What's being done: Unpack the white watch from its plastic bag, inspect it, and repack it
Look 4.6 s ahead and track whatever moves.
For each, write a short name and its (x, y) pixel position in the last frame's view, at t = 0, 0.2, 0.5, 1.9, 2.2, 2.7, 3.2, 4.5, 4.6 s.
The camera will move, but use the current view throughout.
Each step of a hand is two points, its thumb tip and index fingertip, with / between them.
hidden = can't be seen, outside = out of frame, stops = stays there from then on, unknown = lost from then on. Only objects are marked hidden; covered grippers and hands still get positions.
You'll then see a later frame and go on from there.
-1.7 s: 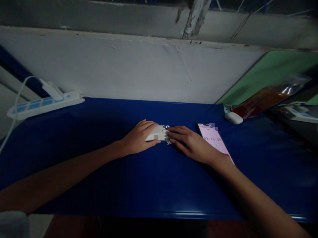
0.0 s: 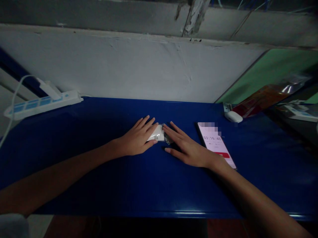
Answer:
white wristwatch: hidden hidden hidden (168, 127) (169, 127) (162, 132) stops
clear plastic bag with white card: (158, 134) (158, 134) (158, 133) (165, 128) (167, 128) (161, 137) stops
left hand: (156, 141)/(158, 125) (156, 142)/(157, 124) (157, 142)/(159, 125) (155, 137)/(162, 127) (157, 144)/(154, 115) (158, 151)/(160, 121) (156, 149)/(155, 122) (153, 151)/(155, 121) (153, 151)/(155, 121)
right hand: (167, 150)/(162, 128) (164, 154)/(162, 128) (162, 156)/(161, 128) (179, 127)/(175, 125) (179, 120)/(176, 118) (167, 137)/(165, 120) (163, 147)/(165, 120) (167, 150)/(166, 120) (168, 150)/(166, 120)

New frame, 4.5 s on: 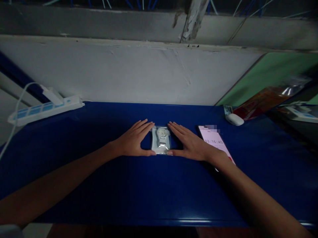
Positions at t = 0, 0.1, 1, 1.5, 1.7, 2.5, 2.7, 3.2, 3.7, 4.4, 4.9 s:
clear plastic bag with white card: (161, 140) (161, 140) (162, 139) (160, 136) (160, 136) (161, 136) (161, 136) (160, 135) (165, 132) (161, 135) (161, 135)
left hand: (154, 155)/(156, 124) (154, 156)/(156, 125) (153, 149)/(156, 124) (153, 147)/(155, 128) (151, 142)/(155, 125) (155, 147)/(154, 127) (154, 147)/(154, 126) (154, 141)/(155, 128) (153, 144)/(152, 116) (153, 143)/(153, 123) (153, 143)/(152, 125)
right hand: (169, 155)/(167, 124) (169, 154)/(167, 124) (171, 141)/(170, 127) (173, 142)/(171, 126) (173, 147)/(170, 125) (173, 148)/(171, 126) (173, 148)/(171, 126) (173, 145)/(166, 131) (177, 129)/(173, 122) (173, 147)/(170, 125) (171, 148)/(170, 124)

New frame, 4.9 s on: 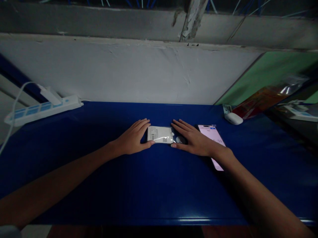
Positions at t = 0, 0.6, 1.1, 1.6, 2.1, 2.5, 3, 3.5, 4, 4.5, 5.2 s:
white wristwatch: hidden hidden hidden hidden hidden hidden (170, 134) (171, 132) (200, 121) (168, 114) (157, 127)
clear plastic bag with white card: (161, 135) (160, 135) (161, 136) (159, 135) (156, 136) (157, 135) (156, 133) (157, 133) (157, 134) (146, 130) (146, 130)
left hand: (153, 142)/(152, 125) (154, 144)/(153, 126) (154, 144)/(154, 126) (150, 142)/(152, 126) (152, 144)/(154, 126) (153, 142)/(155, 126) (152, 139)/(153, 125) (152, 139)/(154, 126) (152, 141)/(152, 124) (168, 137)/(169, 140) (162, 135)/(166, 141)
right hand: (171, 148)/(170, 124) (166, 139)/(166, 126) (172, 133)/(164, 124) (176, 133)/(170, 133) (170, 141)/(164, 130) (167, 141)/(163, 135) (174, 139)/(168, 130) (176, 133)/(168, 130) (208, 105)/(185, 110) (160, 100)/(154, 98) (153, 108)/(143, 111)

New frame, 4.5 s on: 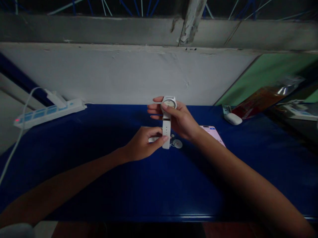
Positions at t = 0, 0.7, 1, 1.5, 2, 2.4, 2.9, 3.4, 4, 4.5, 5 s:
white wristwatch: (168, 116) (158, 128) (161, 129) (160, 129) (161, 130) (161, 129) (160, 128) (161, 126) (160, 129) stops
left hand: (169, 138)/(170, 140) (162, 136)/(167, 142) (167, 137)/(172, 144) (165, 138)/(169, 143) (166, 138)/(172, 144) (166, 138)/(171, 145) (165, 137)/(169, 142) (165, 134)/(170, 140) (166, 137)/(169, 143) (163, 136)/(168, 142) (164, 140)/(170, 143)
right hand: (160, 103)/(154, 101) (154, 110)/(144, 113) (158, 109)/(145, 115) (161, 106)/(144, 115) (162, 105)/(145, 114) (163, 106)/(144, 115) (161, 109)/(145, 113) (158, 103)/(153, 111) (155, 113)/(146, 113) (165, 102)/(146, 113) (163, 103)/(145, 115)

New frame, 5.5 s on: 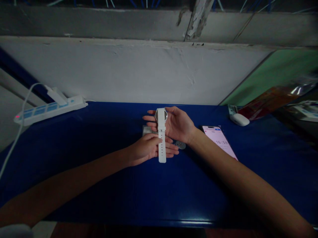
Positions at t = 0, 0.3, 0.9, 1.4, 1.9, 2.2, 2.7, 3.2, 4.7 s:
white wristwatch: (161, 128) (172, 114) (161, 128) (162, 128) (164, 129) (165, 129) (164, 126) (164, 127) (176, 133)
clear plastic bag with white card: (150, 131) (150, 131) (150, 131) (150, 131) (150, 131) (150, 131) (150, 131) (150, 131) (160, 136)
left hand: (167, 139)/(172, 142) (156, 122)/(170, 140) (168, 138)/(174, 136) (169, 136)/(174, 140) (170, 139)/(175, 146) (171, 141)/(177, 146) (170, 136)/(175, 142) (169, 136)/(175, 141) (161, 142)/(163, 130)
right hand: (163, 109)/(148, 112) (175, 99)/(166, 97) (152, 115)/(151, 122) (152, 114)/(153, 124) (166, 100)/(146, 114) (164, 101)/(145, 116) (171, 97)/(149, 109) (171, 98)/(150, 112) (186, 137)/(178, 132)

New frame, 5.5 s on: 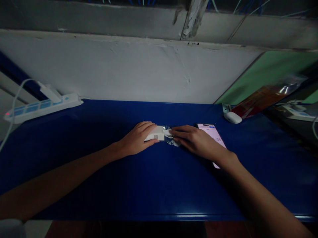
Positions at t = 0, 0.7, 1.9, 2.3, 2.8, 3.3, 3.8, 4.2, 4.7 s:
clear plastic bag with white card: (157, 134) (157, 134) (157, 134) (158, 135) (157, 135) (157, 135) (161, 136) (169, 129) (161, 137)
left hand: (158, 141)/(160, 128) (158, 142)/(158, 128) (156, 143)/(157, 126) (157, 143)/(158, 126) (157, 142)/(158, 127) (156, 142)/(159, 126) (157, 144)/(165, 129) (156, 140)/(160, 123) (158, 152)/(162, 125)
right hand: (176, 139)/(167, 134) (172, 142)/(165, 133) (169, 143)/(161, 130) (163, 155)/(162, 130) (160, 161)/(161, 130) (160, 155)/(159, 130) (176, 135)/(166, 129) (185, 123)/(181, 122) (171, 129)/(165, 121)

